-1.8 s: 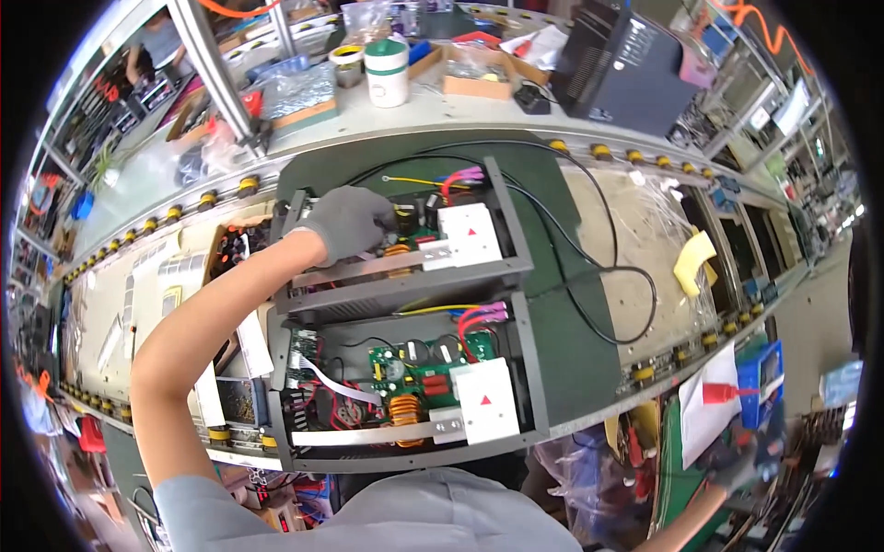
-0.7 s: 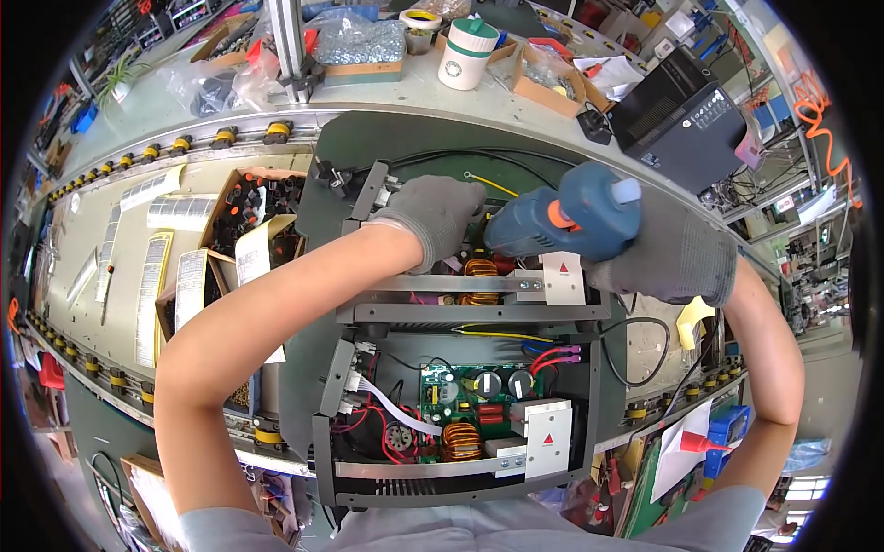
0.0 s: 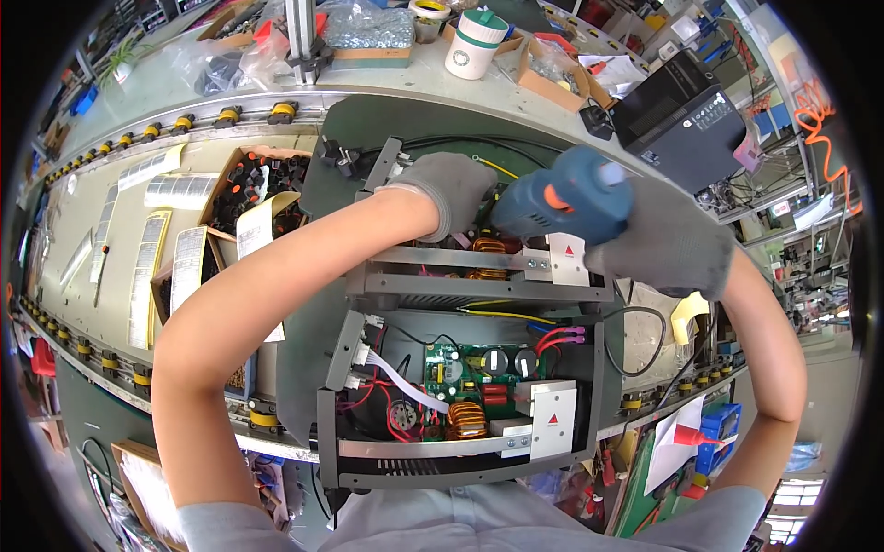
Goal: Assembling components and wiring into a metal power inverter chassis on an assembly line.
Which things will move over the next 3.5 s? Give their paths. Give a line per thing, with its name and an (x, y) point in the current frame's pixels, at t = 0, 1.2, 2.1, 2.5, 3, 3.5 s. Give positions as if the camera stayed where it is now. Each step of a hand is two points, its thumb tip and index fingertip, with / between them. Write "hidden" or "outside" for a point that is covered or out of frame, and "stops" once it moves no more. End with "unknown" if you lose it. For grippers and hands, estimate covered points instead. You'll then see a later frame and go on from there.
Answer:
blue hot glue gun: (566, 200) (622, 405) (571, 381) (565, 377) (582, 402) (740, 490)
left hand: (463, 205)/(473, 195) (412, 362)/(412, 354) (446, 368)/(445, 342) (442, 366)/(446, 335) (430, 325)/(442, 310) (303, 183)/(322, 168)
right hand: (604, 252)/(619, 242) (631, 468)/(635, 420) (592, 437)/(595, 400) (593, 427)/(593, 390) (604, 449)/(597, 399) (726, 486)/(738, 482)

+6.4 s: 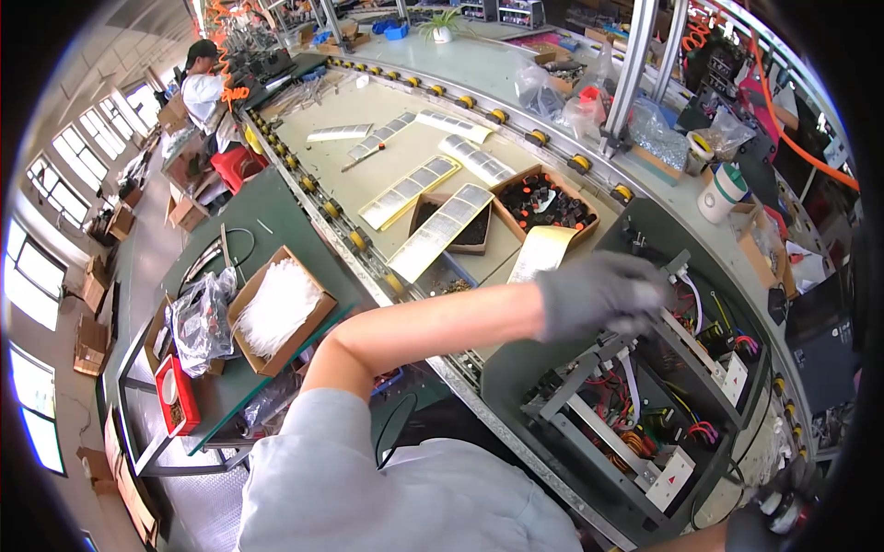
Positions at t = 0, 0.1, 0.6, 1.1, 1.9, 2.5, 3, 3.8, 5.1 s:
open metal inverter chassis: (702, 345) (702, 345) (702, 345) (702, 345) (702, 345) (698, 320) stops
red pneumatic screwdriver: hidden (784, 516) hidden (793, 502) (793, 499) (783, 512) (779, 514) (774, 494) (778, 467)
yellow ground wire: (729, 412) (729, 412) (729, 412) (729, 412) (729, 412) (729, 412) (726, 406) (724, 411) (706, 413)
left hand: (661, 296)/(662, 304) (709, 349)/(708, 353) (710, 387)/(696, 410) (710, 393)/(690, 418) (711, 397)/(693, 414) (665, 343)/(674, 338) (681, 391)/(676, 387) (681, 403)/(674, 400) (675, 411)/(669, 414)

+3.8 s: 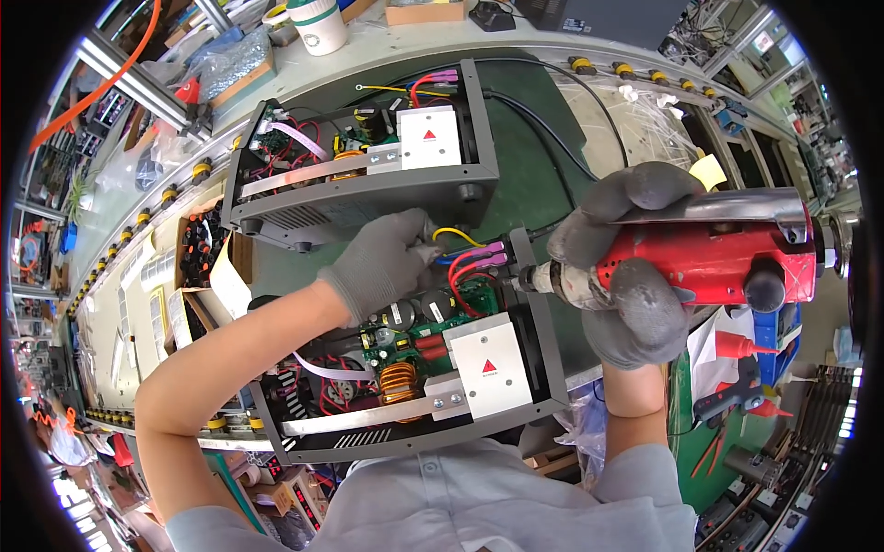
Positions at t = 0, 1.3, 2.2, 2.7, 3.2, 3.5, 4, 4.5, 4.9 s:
red pneumatic screwdriver: (698, 262) (650, 209) (558, 133) (574, 152) (573, 155) (813, 250) (737, 110) (726, 92) (708, 80)
yellow ground wire: (453, 232) (455, 241) (462, 253) (457, 252) (461, 246) (438, 255) stops
left hand: (436, 249)/(430, 253) (444, 261)/(446, 267) (455, 263)/(464, 251) (451, 265)/(459, 255) (447, 264)/(453, 256) (393, 234)/(421, 211) (358, 173)/(385, 180) (335, 162)/(368, 177) (322, 174)/(358, 206)
right hand: (616, 277)/(638, 173) (499, 241)/(535, 131) (465, 221)/(452, 153) (472, 226)/(456, 177) (463, 219)/(465, 153) (718, 239)/(725, 51) (719, 136)/outside (720, 102)/outside (711, 120)/outside

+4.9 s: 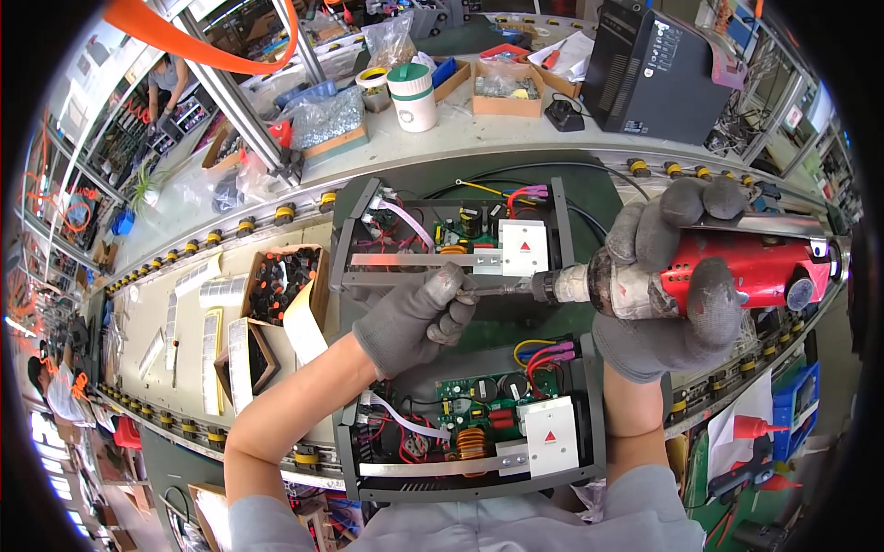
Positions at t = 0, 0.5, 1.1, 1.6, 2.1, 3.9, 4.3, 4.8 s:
open metal inverter chassis: (453, 241) (453, 241) (461, 287) (451, 290) stops
red pneumatic screwdriver: (721, 276) (729, 277) (730, 234) (669, 168) (645, 161) (556, 111) outside outside
yellow ground wire: (482, 188) (482, 188) (482, 188) (501, 208) (506, 219) (505, 226) (538, 244) (538, 244)
left hand: (448, 271)/(467, 299) (473, 277)/(465, 280) (432, 308)/(433, 299) (476, 213)/(480, 205) (506, 229)/(497, 232) (495, 238)/(497, 235) (450, 362)/(479, 299) (433, 335)/(440, 276)
right hand: (715, 303)/(719, 189) (703, 288)/(712, 178) (766, 259)/(766, 172) (682, 189)/(677, 131) (613, 189)/(615, 132) (524, 152)/(524, 120) outside unknown

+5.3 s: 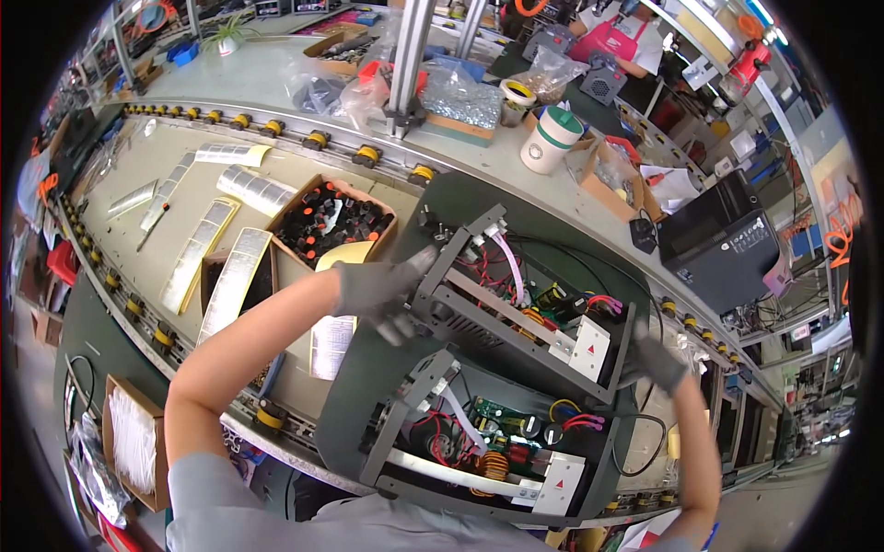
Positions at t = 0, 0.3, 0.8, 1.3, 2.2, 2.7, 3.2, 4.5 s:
open metal inverter chassis: (528, 306) (558, 294) (554, 317) stops
open metal inverter chassis: (486, 444) (486, 444) (486, 444) (505, 458) (502, 432) (509, 438) (509, 438) (523, 456)
left hand: (439, 251)/(440, 297) (465, 241)/(488, 269) (433, 268)/(432, 255) (386, 419)/(425, 381) (128, 404)/(120, 397) unknown
right hand: (638, 314)/(618, 338) (669, 303)/(629, 284) (667, 397)/(649, 393) (631, 450)/(628, 417) (505, 390)/(522, 357) (624, 452)/(622, 426) (627, 457)/(622, 434) (520, 518)/(525, 500)

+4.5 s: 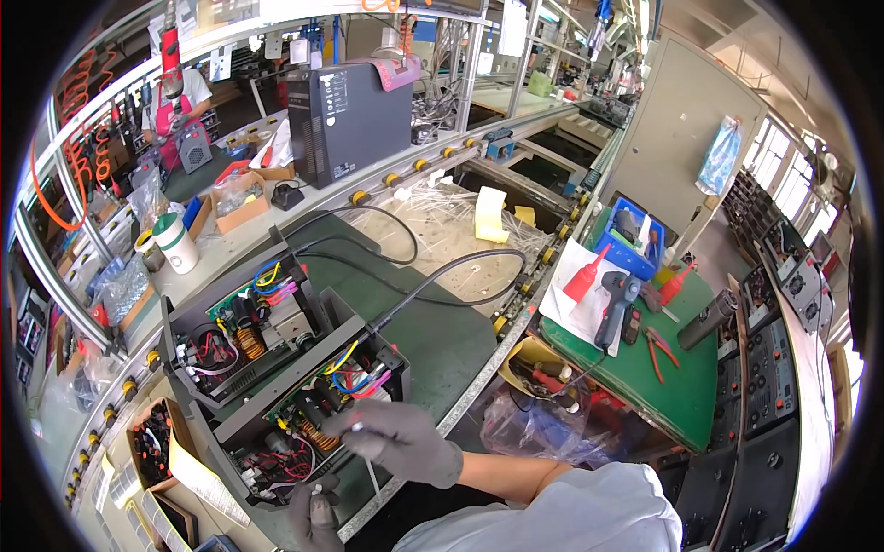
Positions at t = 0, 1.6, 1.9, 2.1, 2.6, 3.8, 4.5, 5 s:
white cable tie: (365, 453) (285, 508) (365, 419) (362, 392) (286, 427) (275, 487) hidden hidden
white cable tie: (318, 491) hidden hidden (340, 537) (319, 502) (305, 528) (300, 506) (302, 505)
left hand: (319, 500)/(312, 483) (149, 449)/(133, 441) outside (335, 525)/(327, 515) (321, 500)/(292, 483) (308, 502)/(299, 495) (306, 486)/(293, 478) (304, 485)/(289, 478)
right hand: (347, 446)/(330, 433) (286, 520)/(273, 504) (385, 398)/(370, 392) (377, 376)/(367, 347) (289, 414)/(284, 395) (296, 479)/(288, 473) (293, 471)/(282, 461) (293, 473)/(282, 464)

